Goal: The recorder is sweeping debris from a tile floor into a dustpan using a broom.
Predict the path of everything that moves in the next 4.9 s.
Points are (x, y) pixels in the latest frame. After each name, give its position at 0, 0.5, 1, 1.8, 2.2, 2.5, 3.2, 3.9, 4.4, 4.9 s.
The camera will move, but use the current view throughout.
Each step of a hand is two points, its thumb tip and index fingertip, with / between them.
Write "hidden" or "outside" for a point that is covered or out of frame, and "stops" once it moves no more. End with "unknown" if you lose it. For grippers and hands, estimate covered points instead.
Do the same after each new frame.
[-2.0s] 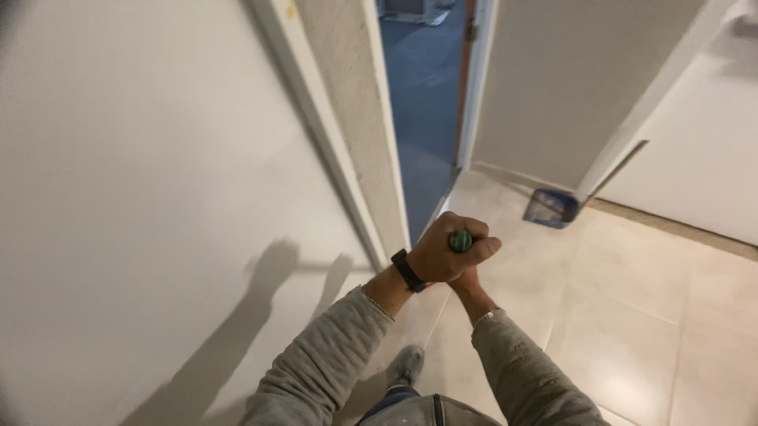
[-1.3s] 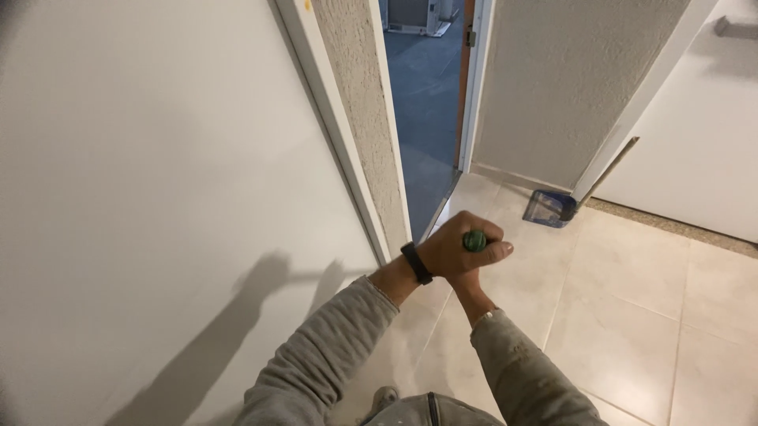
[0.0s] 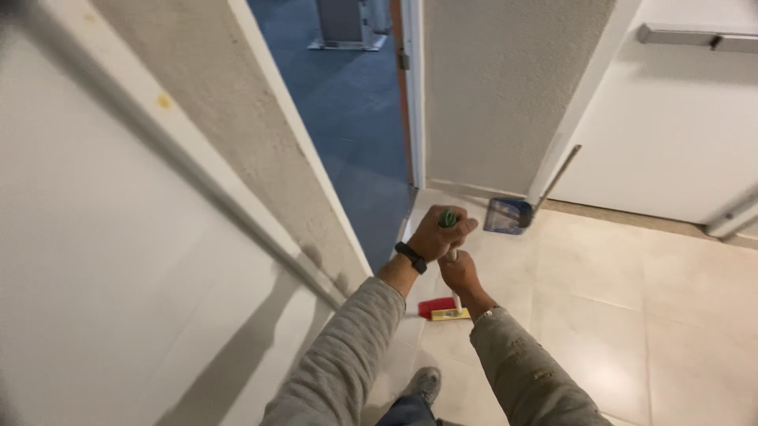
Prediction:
wooden-handled broom with red and blue bristles: (452, 256) (548, 269) (598, 307) (606, 216) (557, 118) (523, 124) (547, 61) (544, 72) (525, 182) (526, 76)
left hand: (478, 224)/(462, 236) (501, 249)/(495, 247) (526, 247)/(533, 253) (597, 195)/(590, 192) (574, 133)/(564, 126) (534, 135)/(531, 134) (565, 95)/(559, 88) (561, 97)/(559, 95) (511, 174)/(513, 176) (544, 102)/(544, 100)
right hand: (439, 251)/(443, 261) (655, 264)/(643, 263) outside (639, 265)/(654, 286) (598, 199)/(606, 220) (568, 189)/(576, 206) (570, 171)/(572, 187) (578, 167)/(588, 182) (565, 204)/(581, 216) (575, 162)/(588, 178)

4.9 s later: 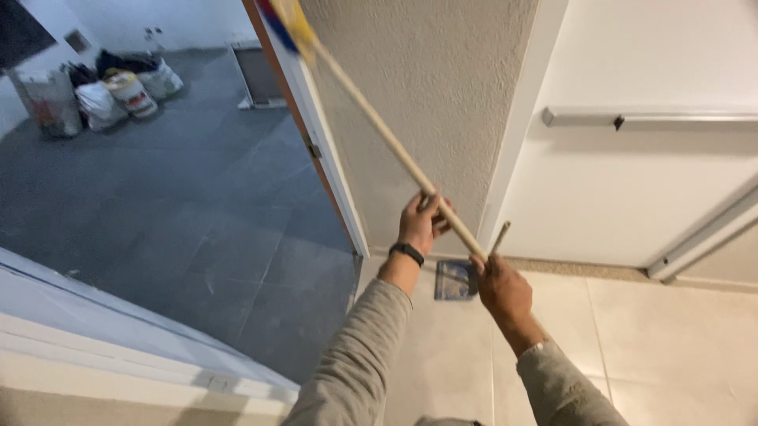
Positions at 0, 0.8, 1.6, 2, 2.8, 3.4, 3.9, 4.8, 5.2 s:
wooden-handled broom with red and blue bristles: (415, 173) (401, 197) (420, 218) (441, 288) (456, 296) (470, 289) (467, 284) (423, 150) (399, 152)
left hand: (436, 198)/(438, 192) (423, 209)/(426, 212) (428, 215)/(434, 220) (416, 262)/(423, 266) (428, 274)/(438, 280) (449, 263)/(454, 268) (438, 262)/(450, 269) (458, 195)/(432, 167) (443, 201)/(414, 172)
right hand: (472, 260)/(490, 272) (474, 276)/(486, 282) (483, 284)/(494, 286) (471, 308)/(483, 311) (481, 309)/(494, 312) (502, 313)/(513, 310) (495, 305)/(507, 307) (501, 269)/(507, 255) (485, 277)/(487, 253)

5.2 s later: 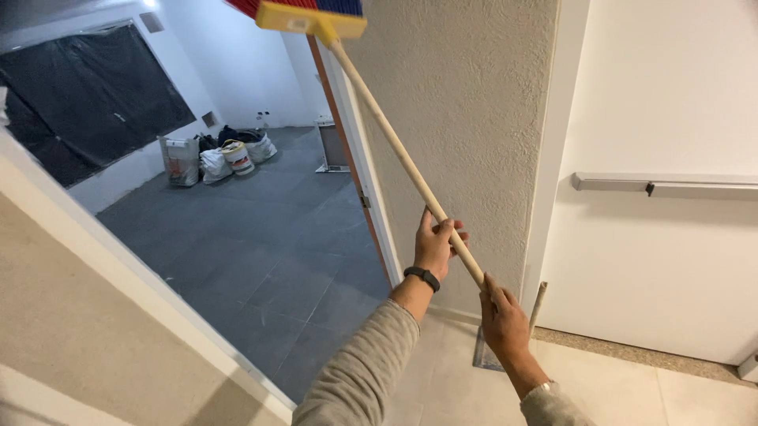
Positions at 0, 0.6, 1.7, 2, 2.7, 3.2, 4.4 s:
wooden-handled broom with red and blue bristles: (420, 185) (403, 152) (424, 167) (430, 208) (497, 298) (506, 273) (568, 288)
left hand: (449, 222)/(432, 202) (424, 184)/(412, 168) (442, 197)/(428, 178) (456, 241)/(443, 226) (497, 280)/(496, 270) (639, 328)/(658, 297) (565, 292)/(557, 289)
right hand: (483, 294)/(486, 274) (458, 259)/(460, 238) (465, 263)/(453, 272) (482, 299)/(481, 325) (519, 321)/(533, 340) (521, 276)/(530, 278) (708, 291)/(687, 332)

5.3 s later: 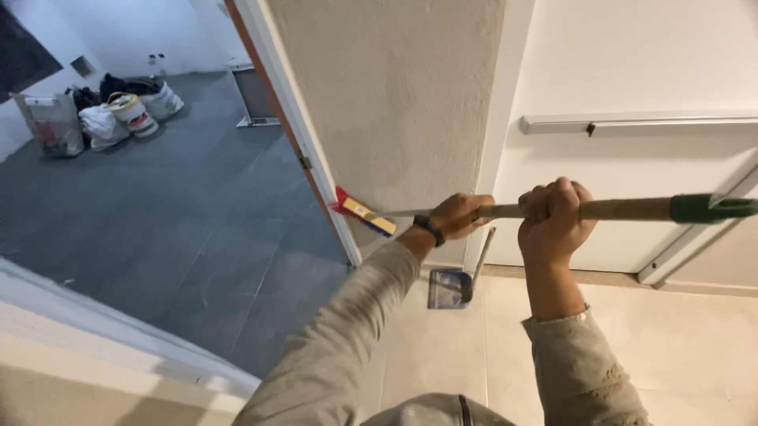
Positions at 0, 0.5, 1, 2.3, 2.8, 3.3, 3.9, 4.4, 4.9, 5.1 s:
wooden-handled broom with red and blue bristles: (488, 212) (455, 213) (396, 199) (348, 210) (361, 212) (340, 209) (334, 219) (321, 229) (338, 232) (328, 228)
left hand: (498, 208)/(489, 211) (466, 221)/(458, 217) (403, 189)/(409, 178) (352, 199)/(338, 217) (371, 202)/(348, 219) (348, 201)/(329, 219) (332, 212)/(326, 226) (317, 191)/(305, 216) (328, 217)/(332, 224) (321, 194)/(318, 216)
right hand: (567, 178)/(564, 210) (490, 181)/(484, 205) (394, 191)/(383, 190) (339, 221)/(343, 211) (348, 230)/(352, 215) (332, 226)/(339, 218) (329, 236)/(337, 223) (315, 231)/(317, 228) (337, 236)/(336, 230) (319, 235)/(320, 228)

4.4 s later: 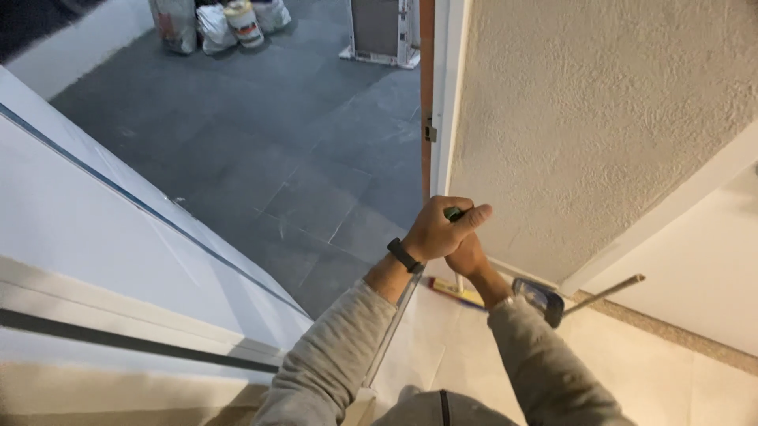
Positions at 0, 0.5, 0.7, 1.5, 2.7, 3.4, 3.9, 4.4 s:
wooden-handled broom with red and blue bristles: (456, 243) (460, 242) (459, 239) (463, 227) (449, 218) stops
left hand: (488, 213)/(456, 233) (474, 235)/(470, 241) (483, 212)/(464, 232) (490, 223)/(467, 242) (474, 212)/(455, 234) (477, 222)/(455, 239) (475, 215)/(459, 234) (478, 207)/(462, 228)

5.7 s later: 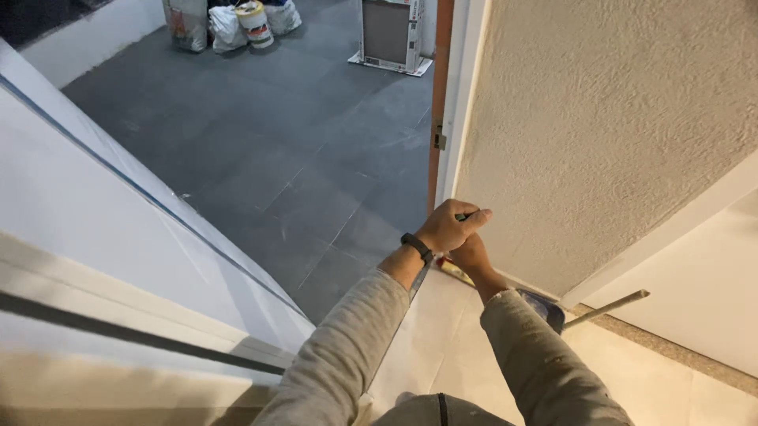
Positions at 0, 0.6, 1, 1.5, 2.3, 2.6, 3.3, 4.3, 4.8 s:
wooden-handled broom with red and blue bristles: (459, 231) (462, 226) (463, 231) (455, 267) (476, 217) (458, 236) (452, 251) (424, 304) (439, 267)
left hand: (487, 213)/(471, 227) (492, 233)/(474, 247) (493, 216)/(479, 229) (493, 196)/(490, 208) (523, 198)/(495, 213) (488, 206)/(477, 220) (477, 189)/(466, 215) (447, 240)/(437, 264) (468, 257)/(451, 285)
right hand: (444, 232)/(446, 225) (446, 235)/(447, 238) (443, 233)/(449, 220) (441, 231)/(444, 223) (454, 213)/(457, 220) (448, 230)/(454, 229) (433, 242)/(439, 250) (405, 281)/(402, 266) (434, 254)/(419, 264)

